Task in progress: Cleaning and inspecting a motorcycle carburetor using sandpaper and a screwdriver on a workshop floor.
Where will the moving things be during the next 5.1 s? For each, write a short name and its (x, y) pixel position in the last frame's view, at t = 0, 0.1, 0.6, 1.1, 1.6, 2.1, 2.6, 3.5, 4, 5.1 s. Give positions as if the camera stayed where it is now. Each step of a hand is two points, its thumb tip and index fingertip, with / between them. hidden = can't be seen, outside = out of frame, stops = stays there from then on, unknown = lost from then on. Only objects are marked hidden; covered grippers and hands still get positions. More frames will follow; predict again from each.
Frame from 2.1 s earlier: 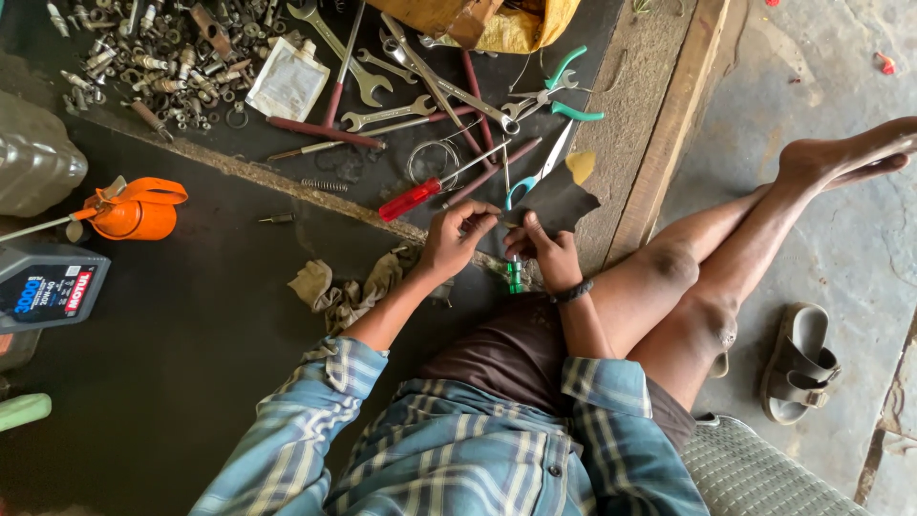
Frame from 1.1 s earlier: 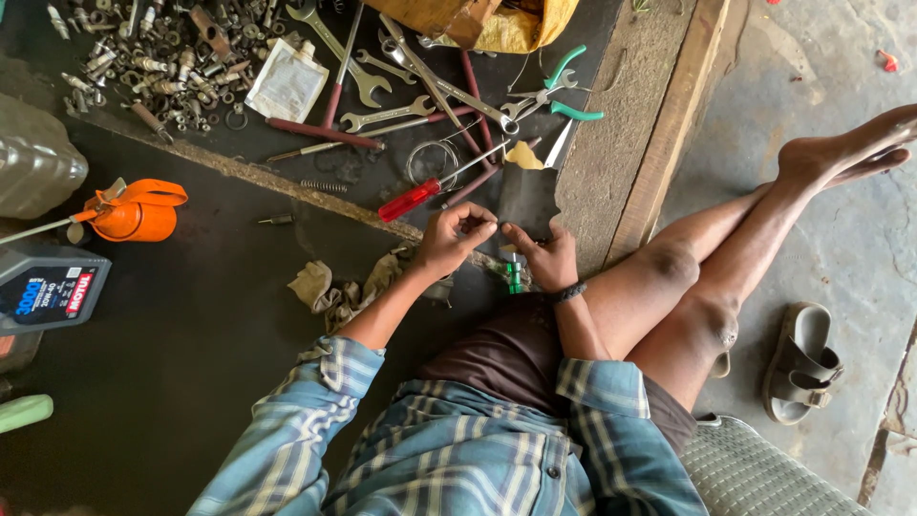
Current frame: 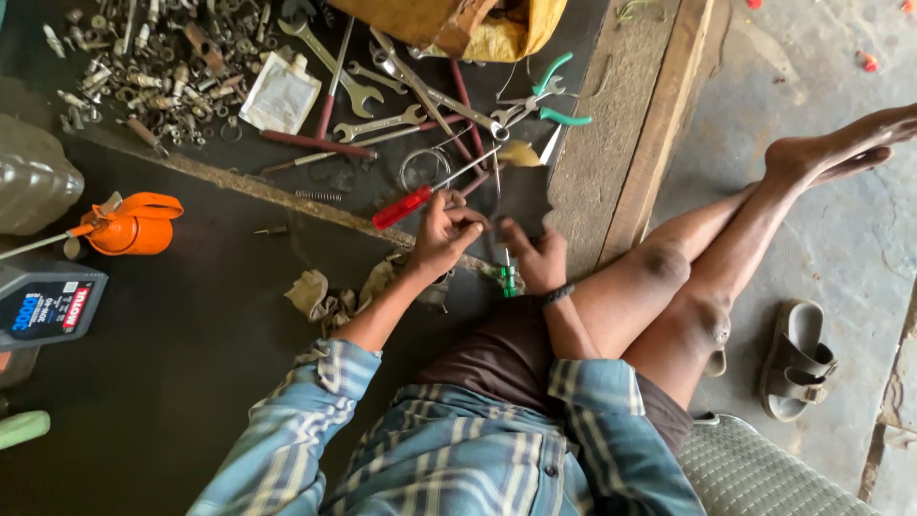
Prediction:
sandpaper piece, dark with yellow backing: (521, 196) (546, 191) (689, 233) (818, 323) (832, 335) (828, 348) (820, 355) (831, 346) (810, 376) hidden
left hand: (478, 223)/(463, 199) (478, 223)/(467, 204) (473, 216)/(471, 203) (474, 215)/(472, 202) (476, 216)/(474, 203) (474, 217)/(473, 204) (476, 217)/(475, 207) (485, 217)/(485, 210) (489, 219)/(489, 213) (483, 207)/(483, 199)
right hand: (507, 222)/(508, 227) (525, 213)/(519, 218) (678, 224)/(653, 232) (823, 317)/(775, 312) (837, 343)/(786, 323) (837, 361)/(781, 333) (832, 377)/(767, 345) (833, 368)/(788, 339) (768, 349)/(745, 338) (643, 314)/(642, 324)

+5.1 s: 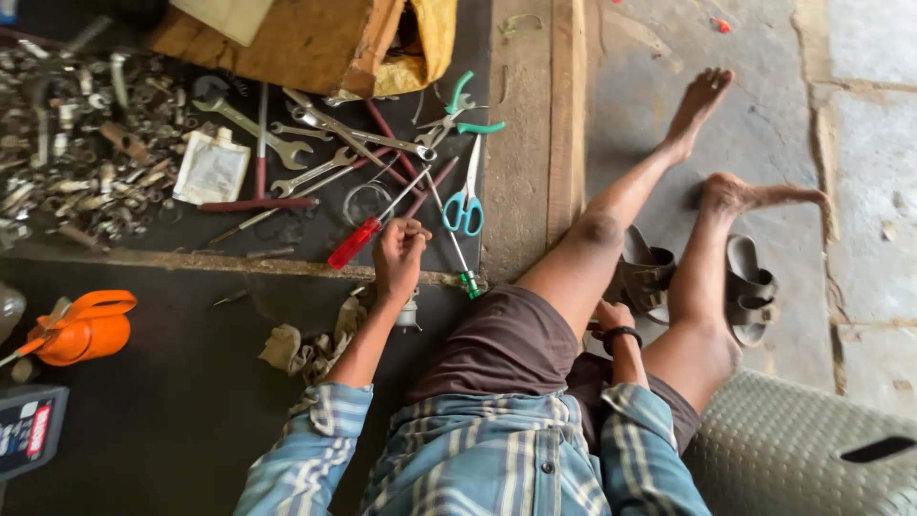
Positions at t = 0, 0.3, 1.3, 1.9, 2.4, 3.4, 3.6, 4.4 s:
sandpaper piece, dark with yellow backing: hidden hidden (627, 302) (638, 300) (652, 268) (673, 221) (674, 218) (527, 206)
left hand: (420, 233)/(418, 226) (392, 200)/(386, 195) (416, 243)/(407, 236) (416, 245)/(407, 239) (404, 250)/(397, 245) (405, 240)/(398, 238) (405, 241)/(398, 239) (397, 235)/(386, 229)
right hand: (595, 297)/(599, 308) (606, 294)/(605, 307) (616, 305)/(604, 312) (628, 301)/(636, 319) (693, 218)/(700, 224) (677, 179)/(673, 176) (677, 178)/(676, 176) (573, 169)/(558, 161)

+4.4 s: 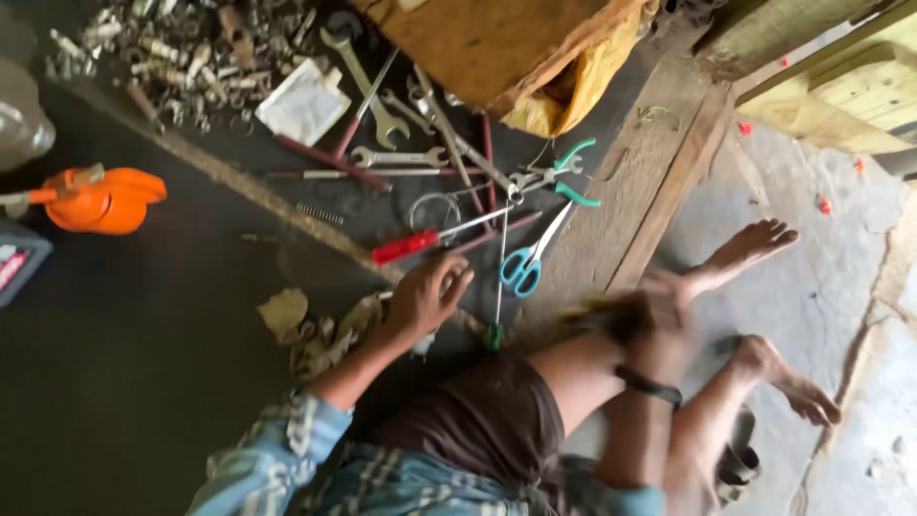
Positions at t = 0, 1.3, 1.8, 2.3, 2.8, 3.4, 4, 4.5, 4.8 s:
sandpaper piece, dark with yellow backing: (609, 312) (489, 327) (499, 302) (507, 273) (494, 281) (496, 279) (488, 282) (481, 279) (480, 280)
left hand: (470, 279)/(462, 266) (454, 285)/(454, 277) (451, 288)/(450, 281) (450, 278)/(455, 271) (454, 278)/(456, 270) (458, 280)/(456, 276) (453, 282)/(450, 263) (448, 284)/(432, 240) (445, 286)/(432, 237)
right hand: (676, 305)/(663, 285) (526, 312)/(525, 287) (520, 299)/(523, 296) (499, 273)/(501, 267) (479, 288)/(481, 277) (476, 285)/(485, 270) (470, 286)/(482, 275) (462, 288)/(492, 261) (461, 288)/(494, 259)

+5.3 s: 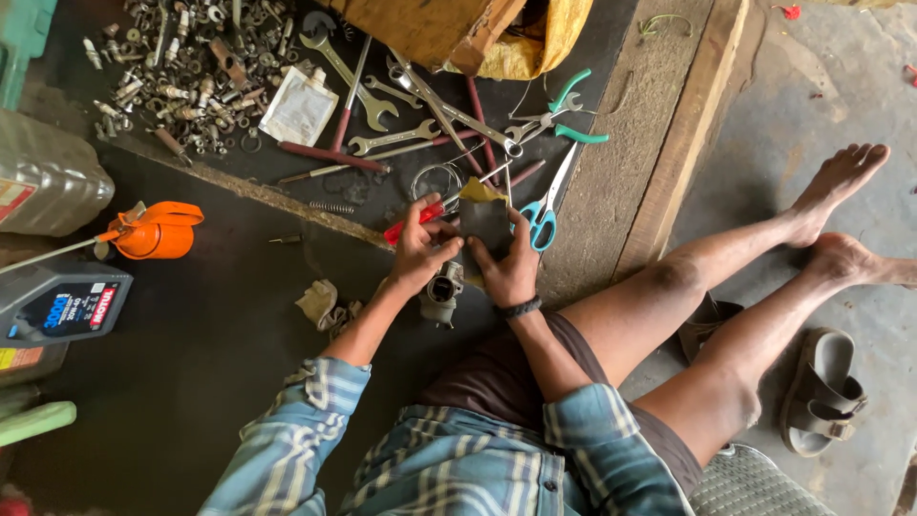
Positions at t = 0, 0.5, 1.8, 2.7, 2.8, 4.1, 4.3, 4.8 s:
sandpaper piece, dark with yellow backing: (483, 224) (484, 220) (498, 209) (318, 270) stops
left hand: (460, 245)/(439, 199) (457, 244)/(439, 198) (431, 218)/(425, 199) (519, 286)/(514, 276) (494, 250)/(489, 234) (451, 264)/(444, 265) (450, 320)/(447, 319) (480, 310)/(474, 307)
right hand: (472, 243)/(506, 210) (480, 234)/(515, 206) (500, 237)/(511, 217) (521, 224)/(498, 228) (508, 234)/(495, 234) (584, 206)/(586, 212) (583, 205)/(583, 211) (552, 211)/(553, 198)

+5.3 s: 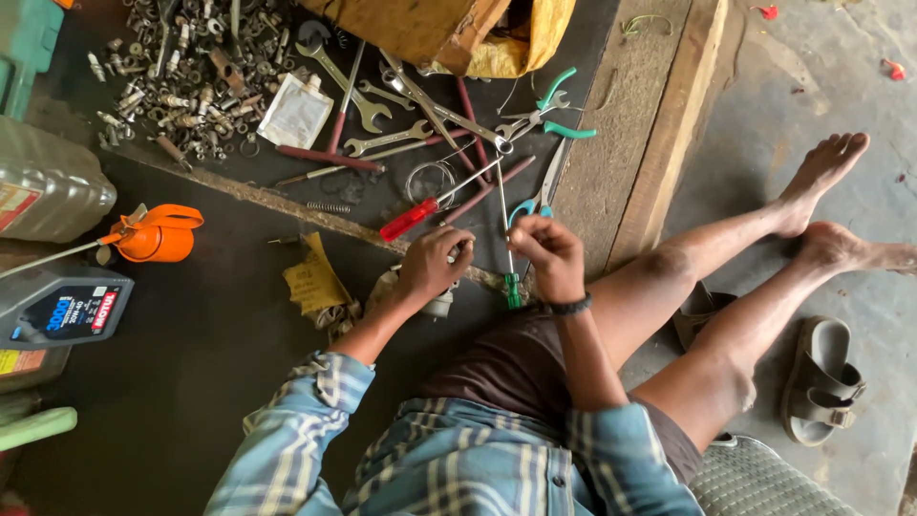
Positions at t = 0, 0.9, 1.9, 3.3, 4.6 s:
metal carburetor body: (437, 297) (440, 302) (436, 287) (436, 287) (448, 272)
tiny brass carburetor jet: (509, 239) hidden (476, 231) (476, 229) (483, 228)
left hand: (468, 245)/(468, 238) (468, 242)/(469, 233) (460, 234)/(465, 227) (466, 236)/(469, 222) (467, 295)/(449, 242)

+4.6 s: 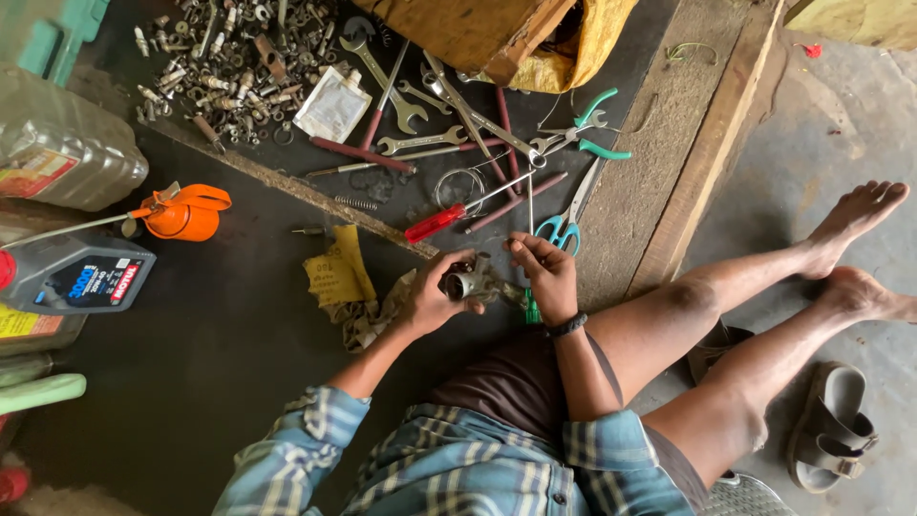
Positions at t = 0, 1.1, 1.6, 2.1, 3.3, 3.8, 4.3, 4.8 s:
metal carburetor body: (470, 284) (479, 263) (474, 262) (494, 234) stops
tiny brass carburetor jet: (509, 242) (500, 256) (501, 259) (517, 243) (490, 252) hidden hidden hidden
left hand: (486, 309)/(473, 253) (462, 266)/(439, 223) (462, 270)/(467, 242) (475, 217)/(464, 227) (483, 230)/(468, 235) stops
right hand: (517, 246)/(512, 235) (507, 255)/(502, 245) (510, 253)/(506, 244) (525, 242)/(522, 233) (497, 258)/(498, 245) (494, 253)/(493, 243) (493, 251)/(495, 246) (543, 255)/(535, 241)

